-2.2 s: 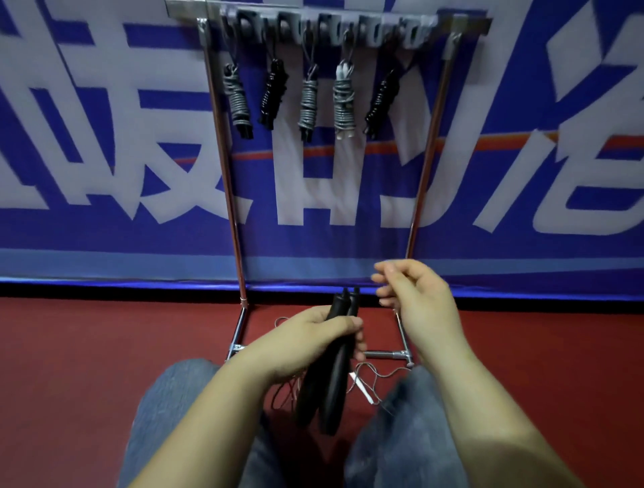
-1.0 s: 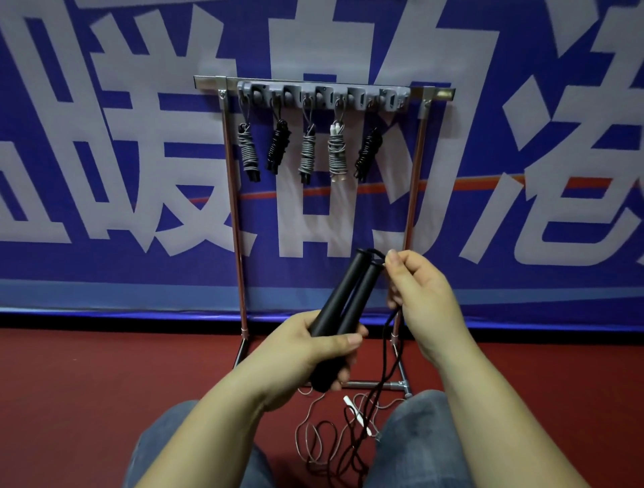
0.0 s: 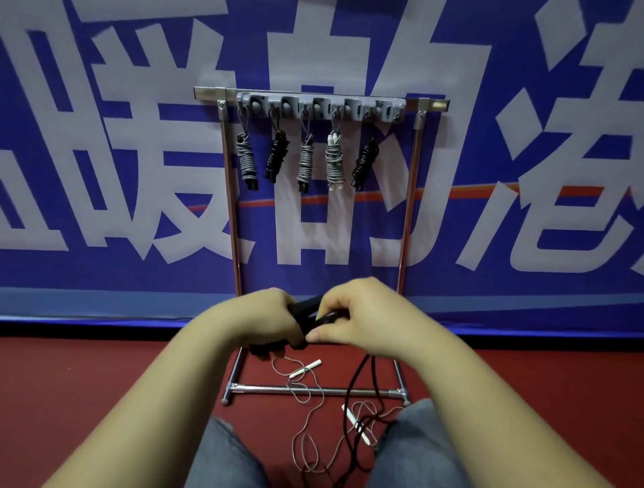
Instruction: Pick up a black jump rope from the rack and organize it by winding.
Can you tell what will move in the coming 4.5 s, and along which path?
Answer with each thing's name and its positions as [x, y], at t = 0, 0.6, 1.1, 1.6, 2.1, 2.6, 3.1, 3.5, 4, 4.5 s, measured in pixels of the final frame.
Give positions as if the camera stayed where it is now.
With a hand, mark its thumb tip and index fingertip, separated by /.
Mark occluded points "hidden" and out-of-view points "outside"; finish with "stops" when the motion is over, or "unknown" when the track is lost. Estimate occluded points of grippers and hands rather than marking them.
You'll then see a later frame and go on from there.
black jump rope: [305, 317] [317, 306] [332, 278] [328, 276] [292, 287] [327, 337] [326, 313] [319, 271] [290, 272] [322, 322]
left hand: [298, 341]/[301, 334] [314, 321]/[346, 323] [319, 270]/[299, 276] [292, 249]/[298, 238] [282, 247]/[282, 249] [316, 287]/[335, 287] [314, 273]/[326, 279] [281, 254]/[299, 268] [268, 237]/[272, 260] [306, 260]/[314, 286]
right hand: [301, 336]/[320, 333] [292, 274]/[301, 280] [345, 234]/[339, 249] [314, 256]/[286, 308] [283, 310]/[288, 318] [294, 312]/[318, 306] [299, 278]/[307, 321] [303, 295]/[291, 316] [275, 315]/[297, 325] [292, 294]/[319, 323]

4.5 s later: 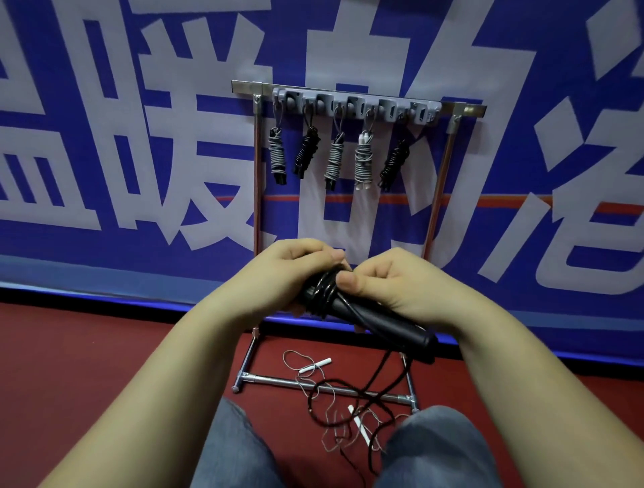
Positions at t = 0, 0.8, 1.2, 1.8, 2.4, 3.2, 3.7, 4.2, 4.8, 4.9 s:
black jump rope: [357, 312] [332, 267] [328, 297] [352, 288] [331, 255] [344, 311] [341, 242] [336, 245] [327, 285] [324, 286]
left hand: [344, 251]/[350, 277] [305, 231]/[310, 255] [328, 257]/[322, 278] [336, 236]/[351, 260] [303, 217]/[308, 239] [342, 260]/[341, 279] [309, 216]/[314, 241] [294, 222]/[308, 236] [345, 290]/[353, 291] [334, 282]/[353, 283]
right hand: [334, 281]/[352, 314] [319, 297]/[324, 325] [330, 304]/[346, 300] [353, 246]/[347, 286] [327, 292]/[327, 310] [342, 298]/[357, 319] [358, 239]/[351, 268] [338, 249]/[334, 278] [334, 277]/[341, 311] [329, 277]/[338, 322]

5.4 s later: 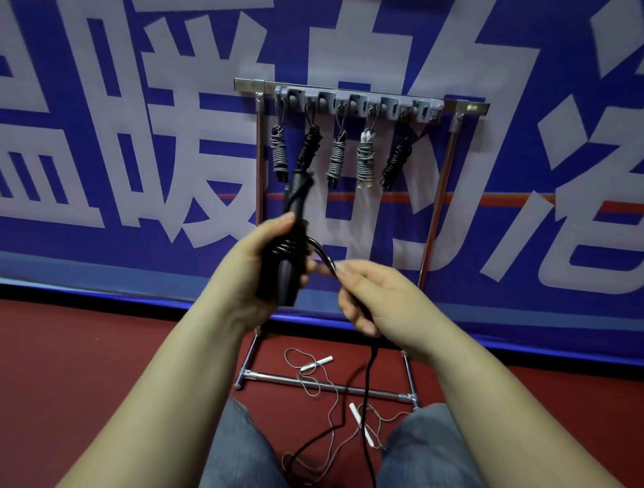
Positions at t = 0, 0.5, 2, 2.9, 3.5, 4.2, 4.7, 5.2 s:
black jump rope: [288, 244] [328, 252] [333, 315] [348, 349] [302, 288] [339, 310] [304, 269] [318, 303]
left hand: [300, 221]/[314, 232] [352, 249]/[345, 249] [361, 338]/[348, 329] [366, 381]/[359, 354] [324, 298]/[309, 298] [367, 345]/[356, 314] [335, 286]/[322, 274] [336, 329]/[324, 307]
right hand: [331, 263]/[310, 273] [339, 248]/[323, 267] [340, 306]/[348, 317] [347, 334]/[361, 317] [335, 312]/[331, 320] [345, 242]/[354, 264] [338, 255]/[340, 288] [330, 287]/[354, 294]

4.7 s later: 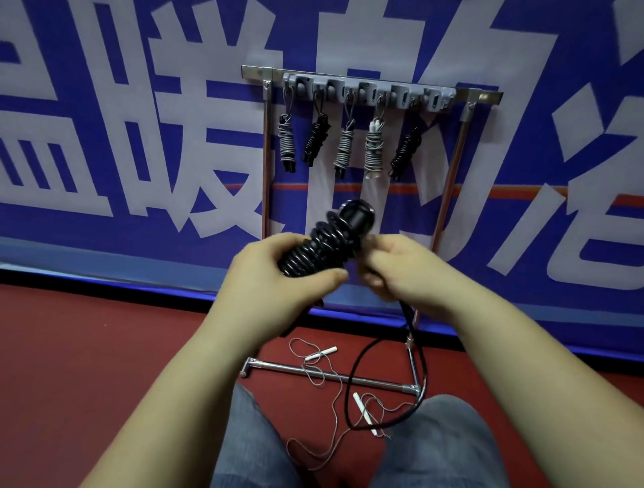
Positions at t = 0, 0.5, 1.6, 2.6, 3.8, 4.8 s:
black jump rope: [314, 256] [327, 290] [329, 242] [312, 253] [372, 312] [350, 272]
left hand: [345, 274]/[332, 261] [344, 317]/[332, 295] [371, 258]/[353, 256] [326, 283]/[317, 224] [362, 364]/[389, 293] [369, 311]/[342, 251]
right hand: [347, 243]/[349, 275] [340, 274]/[364, 282] [360, 226]/[346, 272] [328, 290]/[344, 309] [360, 255]/[377, 272] [360, 240]/[372, 261]

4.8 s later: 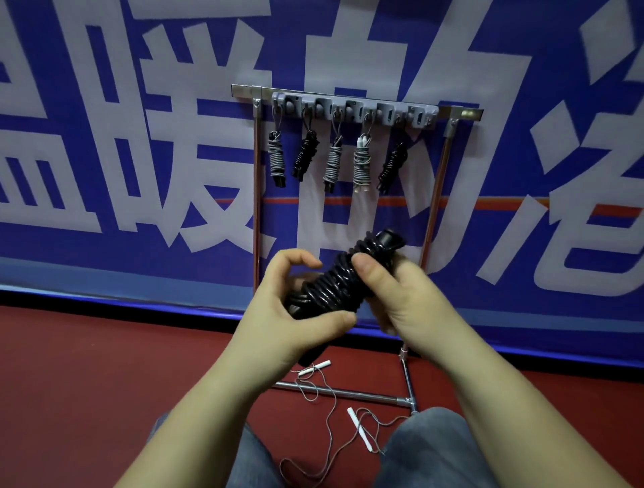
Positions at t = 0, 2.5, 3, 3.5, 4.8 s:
black jump rope: [335, 290] [314, 310] [303, 339] [315, 345] [325, 342]
right hand: [343, 258]/[357, 278] [341, 301]/[346, 320] [324, 313]/[317, 284] [349, 263]/[338, 297] [368, 258]/[356, 217]

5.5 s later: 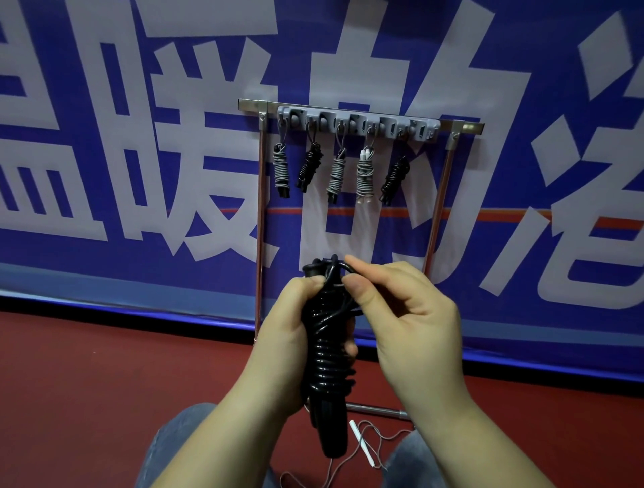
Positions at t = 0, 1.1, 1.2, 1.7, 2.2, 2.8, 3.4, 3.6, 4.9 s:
black jump rope: [328, 354] [320, 354] [315, 355] [319, 355] [321, 346] [327, 312] [327, 296] [360, 347] [420, 186]
left hand: [328, 285]/[358, 311] [330, 277]/[359, 313] [342, 295]/[365, 310] [341, 280]/[380, 282] [350, 283]/[366, 282] [365, 319]/[366, 297] [347, 311]/[348, 273] [368, 285]/[360, 281] [428, 151]/[424, 158]
right hand: [343, 277]/[341, 255] [355, 277]/[350, 248] [356, 276]/[351, 250] [360, 279]/[355, 273] [365, 264]/[343, 258] [351, 259]/[358, 299] [360, 268]/[361, 285] [368, 259]/[368, 278] [426, 145]/[423, 141]

